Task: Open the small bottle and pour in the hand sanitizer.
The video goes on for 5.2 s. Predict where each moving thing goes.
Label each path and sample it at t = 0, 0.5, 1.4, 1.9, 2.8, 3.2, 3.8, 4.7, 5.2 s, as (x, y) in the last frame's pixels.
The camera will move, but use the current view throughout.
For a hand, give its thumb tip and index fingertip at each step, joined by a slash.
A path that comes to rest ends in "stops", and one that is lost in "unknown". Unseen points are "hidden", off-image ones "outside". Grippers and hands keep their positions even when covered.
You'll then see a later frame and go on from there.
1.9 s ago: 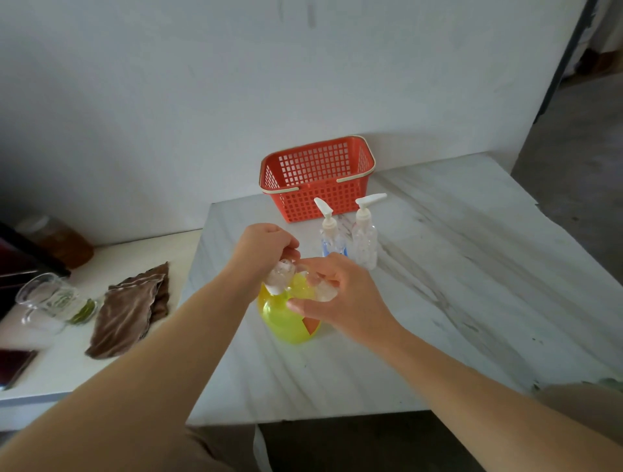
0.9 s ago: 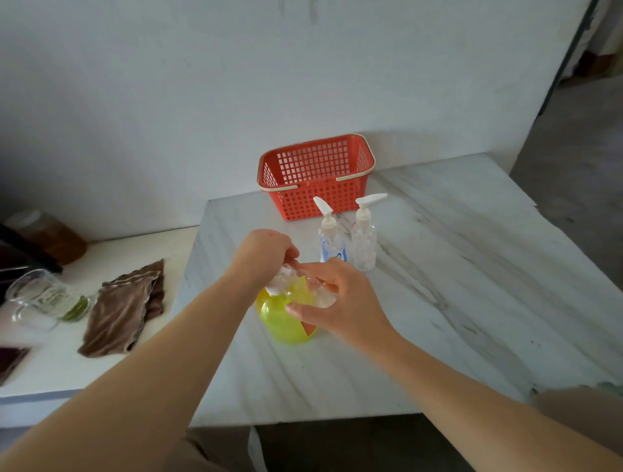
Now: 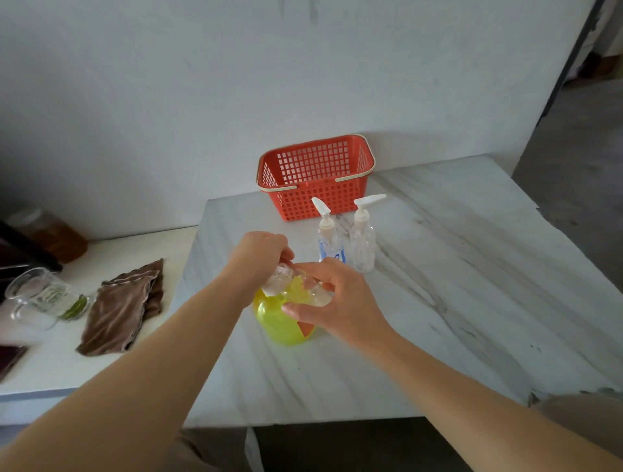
small clear plastic bottle: (313, 290) (318, 296) stops
right hand: (282, 306)/(282, 266) (289, 313)/(287, 273) (292, 318)/(292, 275) (287, 316)/(289, 276) (290, 318)/(289, 279) (287, 318)/(285, 280) (288, 319)/(290, 279) (289, 318)/(287, 273) (288, 318)/(286, 272)

